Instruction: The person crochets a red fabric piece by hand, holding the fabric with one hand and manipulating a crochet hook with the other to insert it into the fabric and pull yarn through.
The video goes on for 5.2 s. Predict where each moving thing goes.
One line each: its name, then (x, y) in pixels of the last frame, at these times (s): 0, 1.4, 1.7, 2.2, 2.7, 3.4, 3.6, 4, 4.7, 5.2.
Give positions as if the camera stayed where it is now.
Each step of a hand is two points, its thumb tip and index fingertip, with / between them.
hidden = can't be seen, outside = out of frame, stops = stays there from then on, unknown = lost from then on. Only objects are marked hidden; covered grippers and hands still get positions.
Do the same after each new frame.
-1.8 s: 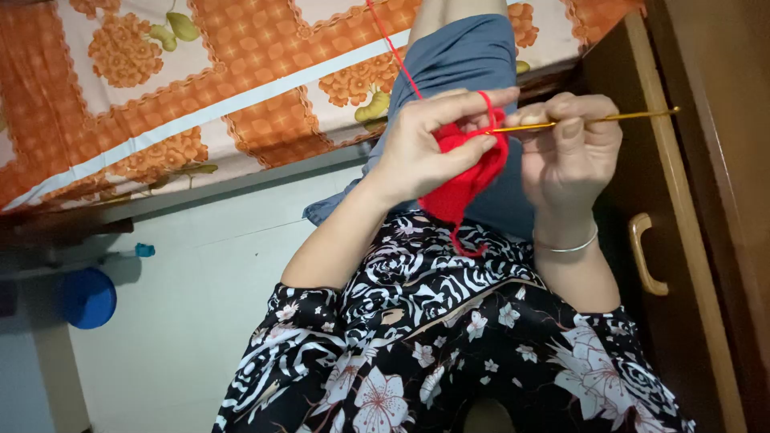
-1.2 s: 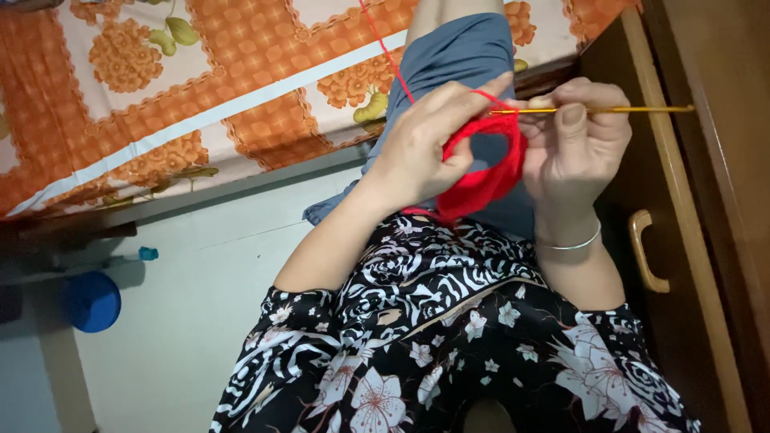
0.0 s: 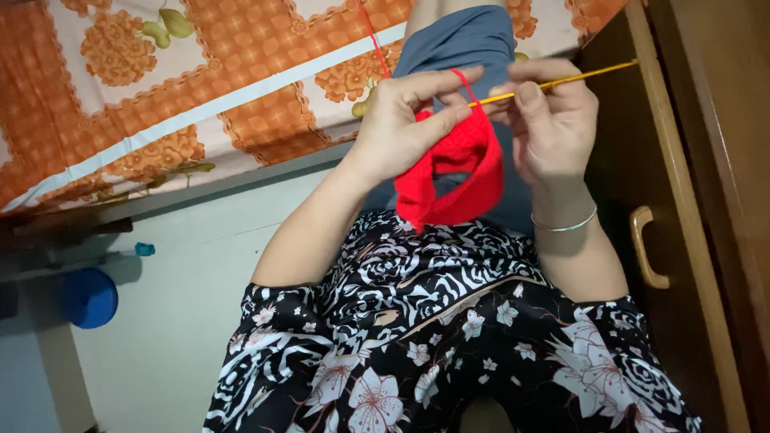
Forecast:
red crocheted fabric piece: (455, 162) (476, 139) (471, 123) (484, 122) (517, 76) (484, 125) (475, 123) (479, 121) (478, 118) (473, 116)
gold crochet hook: (551, 84) (461, 61) (450, 47) (459, 46) (468, 37) (477, 70) (468, 71) (467, 69) (461, 58) (458, 56)
left hand: (460, 112)/(478, 74) (403, 83)/(411, 52) (396, 73)/(403, 42) (397, 76)/(402, 49) (413, 66)/(420, 34) (421, 79)/(434, 55) (413, 74)/(428, 58) (413, 72)/(429, 49) (407, 67)/(417, 51) (405, 66)/(419, 49)
right hand: (527, 90)/(520, 66) (578, 80)/(567, 58) (510, 173)/(545, 151) (580, 153)/(556, 120) (598, 108)/(619, 103) (520, 115)/(519, 99) (490, 135)/(489, 118) (464, 155)/(442, 129) (501, 121)/(507, 91) (486, 125)/(519, 65)

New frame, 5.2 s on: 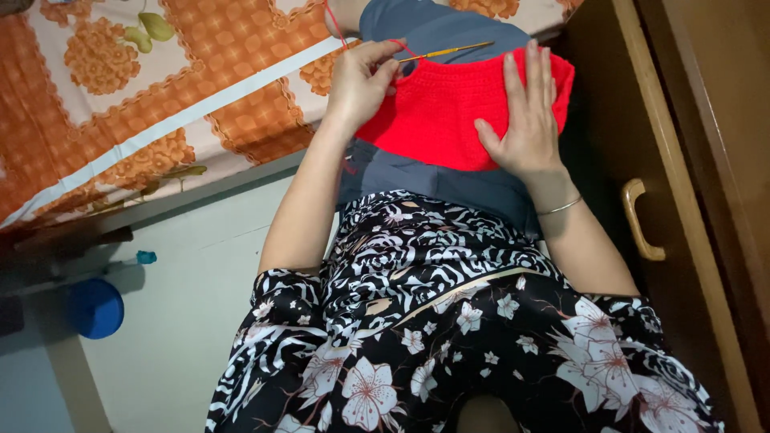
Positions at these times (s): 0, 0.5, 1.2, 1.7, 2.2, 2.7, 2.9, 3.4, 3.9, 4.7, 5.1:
red crocheted fabric piece: (463, 111) (458, 113) (467, 114) (474, 115) (475, 116) (465, 115) (460, 114) (477, 116) (473, 116) (454, 145) (447, 155)
gold crochet hook: (445, 52) (444, 55) (451, 56) (450, 57) (456, 59) (460, 57) (464, 58) (497, 44) (502, 33) (540, 68) (544, 86)
left hand: (392, 64)/(405, 46) (394, 63)/(405, 44) (400, 68)/(411, 49) (396, 67)/(408, 51) (400, 67)/(412, 48) (408, 57)/(422, 40) (410, 57)/(422, 37) (428, 58)/(442, 28) (417, 75)/(429, 26) (421, 91)/(449, 68) (417, 125)/(454, 75)
right hand: (478, 119)/(507, 56) (464, 127)/(450, 99) (538, 74)/(569, 36) (554, 80)/(548, 56) (564, 74)/(545, 61) (461, 127)/(458, 91) (469, 108)/(464, 87) (461, 56)/(450, 47) (467, 49)/(468, 39) (502, 80)/(507, 72) (503, 95)/(506, 87)

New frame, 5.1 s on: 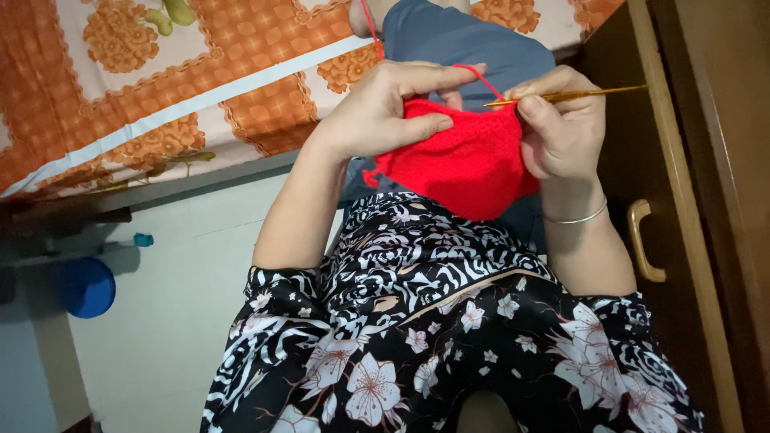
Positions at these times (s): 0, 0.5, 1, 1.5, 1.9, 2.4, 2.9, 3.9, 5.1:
red crocheted fabric piece: (463, 156) (470, 159) (462, 155) (479, 156) (477, 162) (469, 105) (454, 87) (485, 184) (477, 186)
gold crochet hook: (564, 95) (557, 102) (562, 88) (551, 80) (547, 80) (448, 26) (369, 3) (562, 166) (548, 145)
left hand: (437, 125)/(479, 77) (438, 83)/(460, 62) (376, 20)/(455, 63) (478, 90)/(476, 76) (466, 88)/(464, 86) (384, 41)/(392, 36) (340, 18)/(343, 14) (479, 138)/(487, 133) (454, 117)/(481, 95)
right hand: (523, 101)/(527, 94) (513, 112)/(517, 105) (529, 94)/(530, 91) (502, 84)/(507, 77) (484, 93)/(489, 69) (550, 115)/(546, 92) (561, 82)/(571, 50) (500, 184)/(489, 136) (510, 144)/(522, 142)

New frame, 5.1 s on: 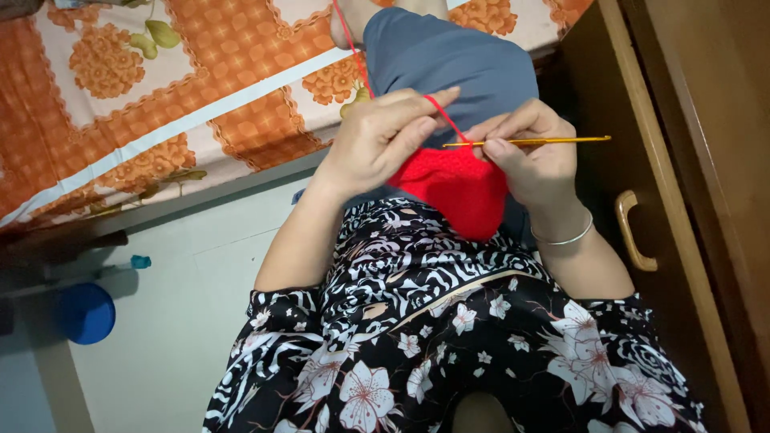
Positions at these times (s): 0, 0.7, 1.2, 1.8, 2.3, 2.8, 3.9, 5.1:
red crocheted fabric piece: (460, 186) (465, 169) (451, 166) (454, 166) (455, 162) (446, 161) stops
gold crochet hook: (527, 142) (541, 101) (544, 85) (545, 84) (546, 84) (542, 80) (541, 82) (538, 86)
left hand: (429, 121)/(455, 98) (438, 148)/(433, 49) (398, 122)/(422, 64) (400, 121)/(426, 70) (409, 153)/(422, 65) (408, 130)/(426, 62) (401, 136)/(428, 60) (408, 137)/(426, 64)
right hand: (490, 143)/(502, 141) (517, 111)/(527, 107) (521, 95)/(532, 90) (522, 92)/(530, 85) (519, 92)/(532, 86) (519, 88)/(528, 83) (521, 87)/(528, 80) (516, 93)/(526, 87)

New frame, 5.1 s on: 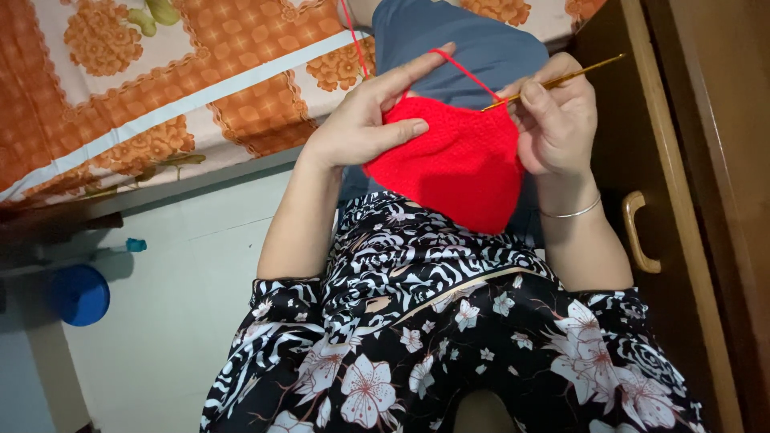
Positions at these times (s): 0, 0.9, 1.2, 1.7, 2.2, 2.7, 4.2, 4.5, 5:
red crocheted fabric piece: (455, 162) (462, 163) (459, 166) (459, 166) (457, 165) (461, 166) (478, 172) (479, 177) (490, 120)
gold crochet hook: (552, 83) (548, 82) (549, 83) (549, 84) (548, 86) (551, 86) (538, 94) (544, 102) (463, 61)
left hand: (418, 130)/(441, 56) (428, 144)/(446, 49) (418, 132)/(445, 48) (412, 134)/(433, 51) (411, 122)/(434, 48) (418, 117)/(436, 54) (463, 130)/(464, 42) (463, 124)/(469, 55) (409, 67)/(402, 7)
right hand: (530, 90)/(540, 84) (525, 88)/(533, 85) (526, 90)/(535, 87) (528, 94)/(536, 90) (526, 93)/(534, 90) (530, 92)/(537, 89) (505, 105)/(519, 99) (496, 113)/(509, 109) (540, 121)/(539, 93)

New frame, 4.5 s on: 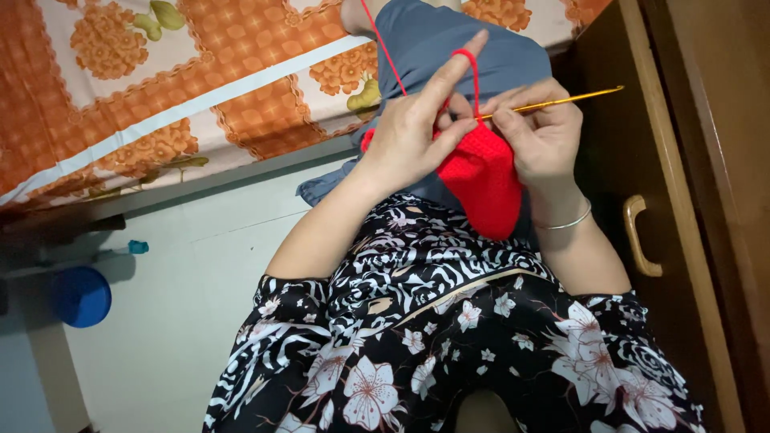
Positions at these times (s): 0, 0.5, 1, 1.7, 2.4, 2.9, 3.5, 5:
red crocheted fabric piece: (481, 178) (493, 121) (477, 110) (480, 111) (472, 114) (472, 127) (498, 130) (508, 154)
gold crochet hook: (546, 103) (466, 63) (468, 44) (470, 40) (466, 31) (479, 64) (460, 59) (534, 84)
left hand: (465, 125)/(472, 57) (412, 69)/(405, 9) (414, 52)/(409, 5) (416, 50)/(403, 12) (425, 38)/(420, 6) (427, 68)/(434, 48) (418, 64)/(424, 43) (467, 85)/(471, 30)
right hand: (498, 114)/(511, 111) (542, 123)/(541, 95) (494, 112)/(492, 95) (473, 149)/(470, 115) (474, 150)/(471, 122) (479, 142)/(472, 130) (574, 133)/(591, 100) (517, 81)/(514, 76)

